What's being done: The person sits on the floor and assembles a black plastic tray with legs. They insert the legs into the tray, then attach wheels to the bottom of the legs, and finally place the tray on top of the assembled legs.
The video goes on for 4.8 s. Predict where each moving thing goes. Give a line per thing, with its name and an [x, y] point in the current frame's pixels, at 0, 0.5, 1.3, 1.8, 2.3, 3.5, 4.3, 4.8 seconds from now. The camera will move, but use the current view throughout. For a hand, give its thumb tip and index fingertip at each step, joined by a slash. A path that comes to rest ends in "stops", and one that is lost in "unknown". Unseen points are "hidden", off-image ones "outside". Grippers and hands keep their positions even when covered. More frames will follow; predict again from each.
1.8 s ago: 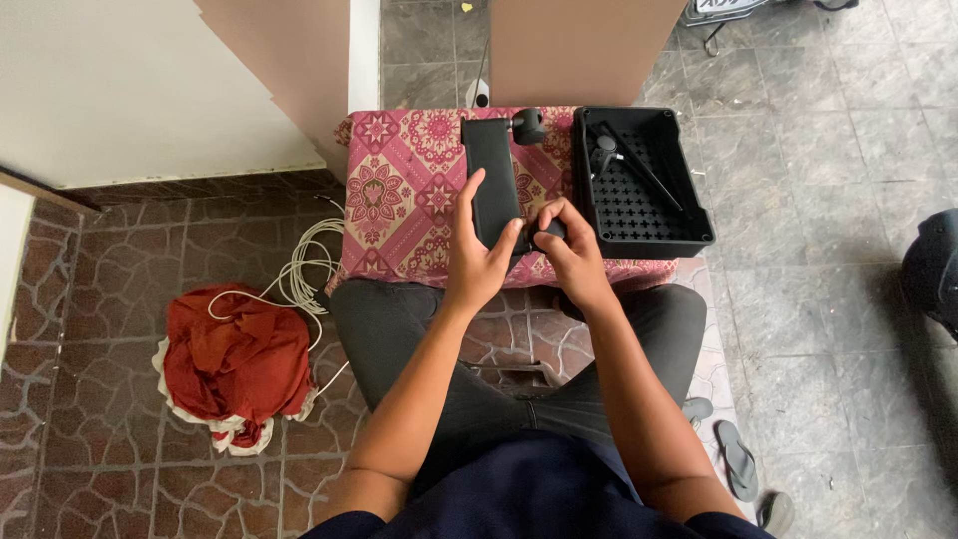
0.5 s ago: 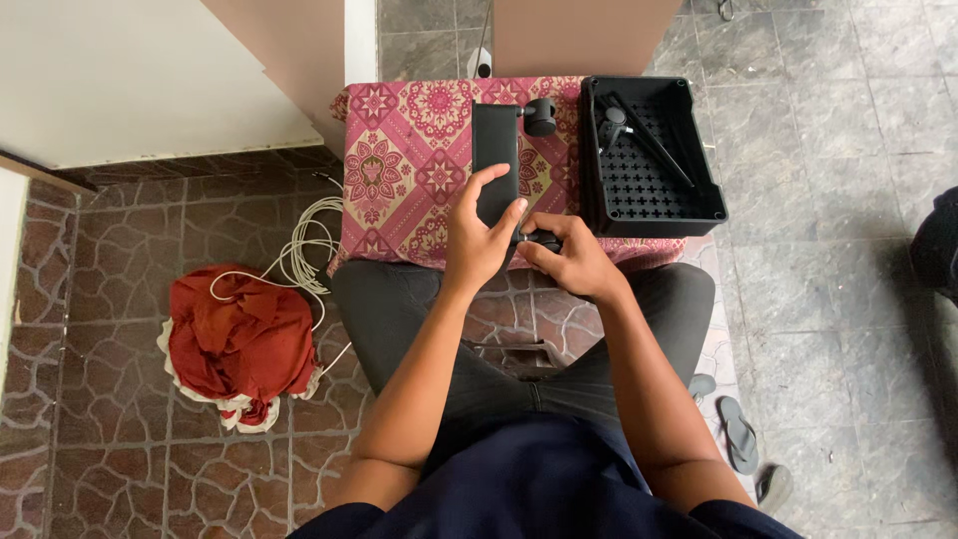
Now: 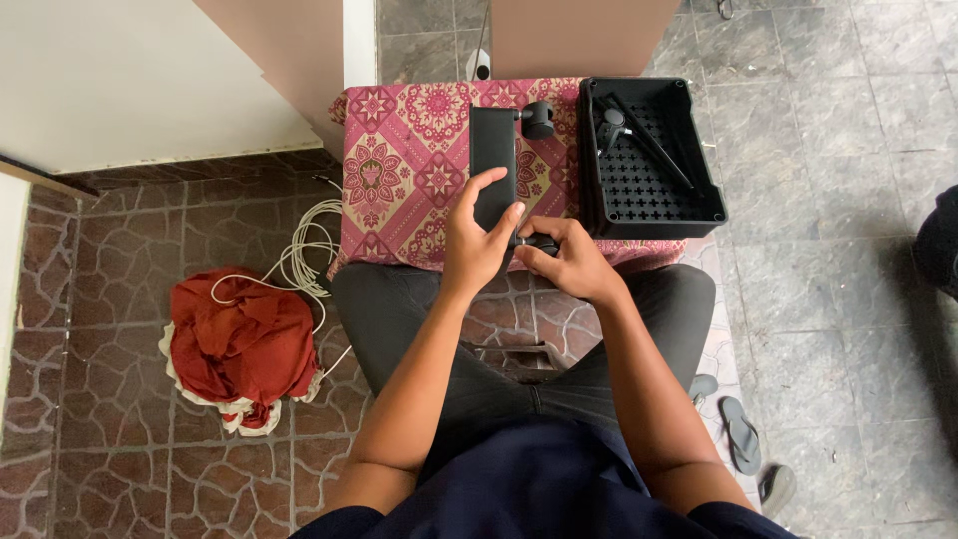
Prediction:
black perforated plastic tray: [493, 165] [492, 171] [502, 171] [492, 167] [495, 180] [512, 251] [499, 254] [496, 249]
black caster wheel: [542, 244] [539, 249] [548, 264] [619, 205] [631, 147] stops
black caster wheel: [536, 120] [536, 120] [536, 120] [536, 120] [536, 120] [564, 221] [547, 239] [545, 243]
left hand: [520, 202]/[504, 170] [520, 210]/[504, 177] [523, 216]/[509, 182] [520, 205]/[500, 184] [524, 219]/[501, 195] [537, 227]/[502, 191] [529, 254]/[510, 217] [531, 258]/[509, 223]
right hand: [517, 253]/[521, 250] [515, 262]/[524, 255] [515, 265]/[516, 259] [594, 203]/[604, 188] [561, 200]/[561, 179] [535, 218]/[543, 198] [528, 237]/[530, 227] [525, 247]/[524, 239]

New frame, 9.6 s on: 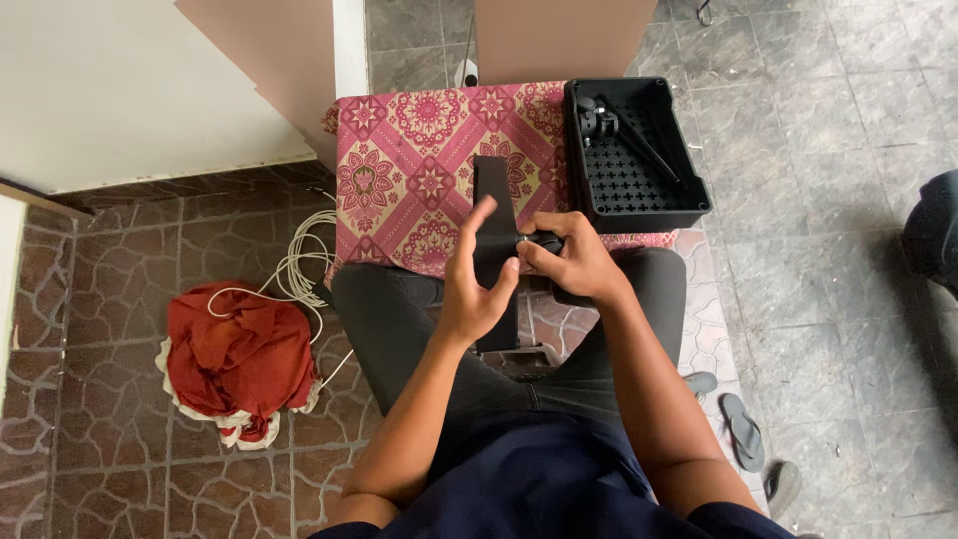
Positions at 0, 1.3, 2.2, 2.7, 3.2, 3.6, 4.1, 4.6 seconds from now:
black perforated plastic tray: [494, 250] [489, 213] [490, 217] [492, 201] [501, 172] [499, 165] [497, 158] [497, 155]
black caster wheel: [545, 243] [539, 254] [606, 185] [599, 127] stops
left hand: [515, 258]/[486, 209] [493, 233]/[489, 207] [500, 236]/[492, 208] [491, 231]/[488, 204] [472, 228]/[445, 209] [469, 222]/[450, 213] [469, 226]/[452, 210] [465, 207]/[453, 211]
right hand: [522, 248]/[526, 241] [508, 267]/[524, 264] [602, 193]/[608, 169] [496, 286]/[526, 217] [549, 233]/[543, 210] [544, 214]/[548, 207] [542, 211]/[547, 209] [541, 206]/[545, 204]

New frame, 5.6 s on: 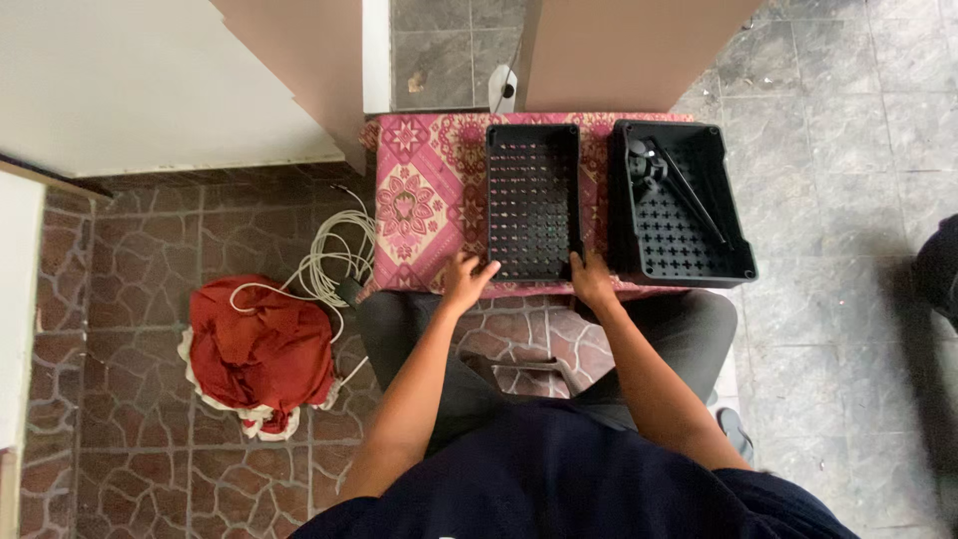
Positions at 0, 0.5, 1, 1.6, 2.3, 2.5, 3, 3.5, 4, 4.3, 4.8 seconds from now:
left hand: [498, 267]/[481, 264] [494, 260]/[470, 245] [579, 265]/[567, 249] [525, 262]/[528, 262] [471, 247]/[482, 246] [470, 246]/[470, 244] [495, 265]/[476, 254] [498, 269]/[481, 248] [498, 267]/[477, 248] [498, 269]/[476, 247] [501, 268]/[478, 239]
right hand: [570, 250]/[585, 234] [573, 249]/[574, 245] [587, 247]/[574, 250] [553, 258]/[545, 249] [549, 262]/[558, 249] [558, 254]/[571, 236] [549, 274]/[571, 235] [552, 273]/[571, 237] stops

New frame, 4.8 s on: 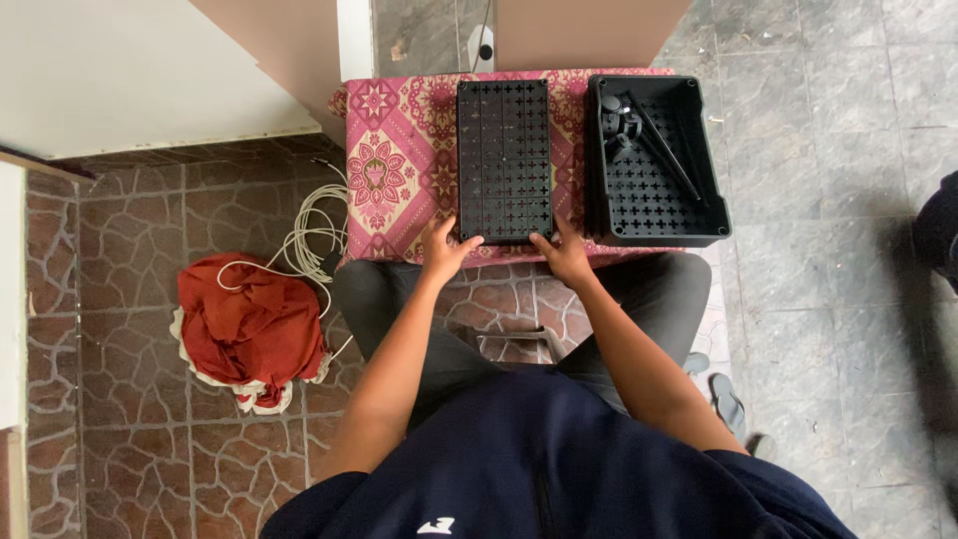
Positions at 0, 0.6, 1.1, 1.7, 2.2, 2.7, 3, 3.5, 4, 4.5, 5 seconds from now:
black perforated plastic tray: [503, 162] [504, 170] [505, 163] [490, 169] [506, 163] [518, 164] [519, 165] [519, 169] [516, 173] [509, 178] [508, 186]
black caster wheel: [617, 147] [617, 147] [617, 147] [617, 147] [617, 147] [617, 147] [617, 147] [617, 147] [617, 147] [617, 147] [637, 151]
left hand: [480, 238]/[457, 209] [505, 276]/[494, 230] [491, 249]/[462, 231] [456, 168]/[416, 126] [503, 161]/[474, 124] [515, 159]/[493, 122] [515, 161]/[496, 124] [516, 163]/[497, 123] [521, 169]/[501, 128] [530, 188]/[508, 127] [531, 191]/[502, 119]
right hand: [531, 235]/[545, 209] [526, 266]/[537, 221] [514, 258]/[531, 216] [528, 232]/[537, 197] [541, 226]/[540, 220] [539, 224]/[545, 220] [540, 227]/[546, 224] [540, 229]/[546, 229] [569, 213]/[569, 205] [613, 162]/[630, 132] [625, 149]/[652, 142]

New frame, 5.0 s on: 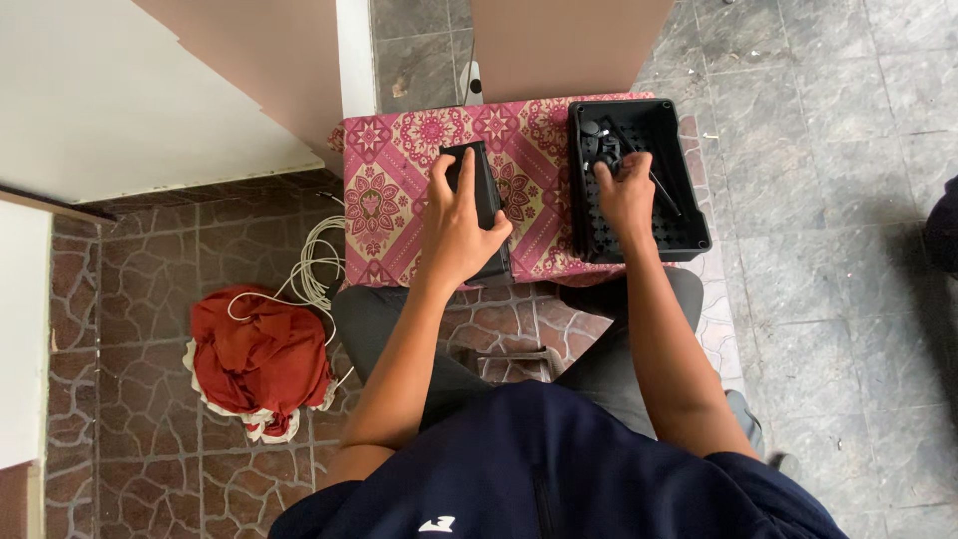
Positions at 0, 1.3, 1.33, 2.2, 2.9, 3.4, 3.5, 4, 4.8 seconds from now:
black perforated plastic tray: [476, 210] [480, 283] [479, 282] [469, 286] [472, 279] stops
black caster wheel: [611, 169] [516, 243] [513, 244] [512, 253] [519, 248] stops
left hand: [500, 213]/[465, 148] [495, 259]/[476, 217] [495, 260]/[476, 218] [489, 265]/[481, 235] [493, 271]/[483, 232] [501, 275]/[490, 234] [505, 277]/[490, 234] [510, 280]/[491, 234] [513, 284]/[493, 235]
right hand: [598, 168]/[625, 160] [523, 222]/[508, 222] [517, 228]/[506, 224] [494, 260]/[501, 241] [490, 255]/[500, 240] [489, 261]/[501, 243] stops

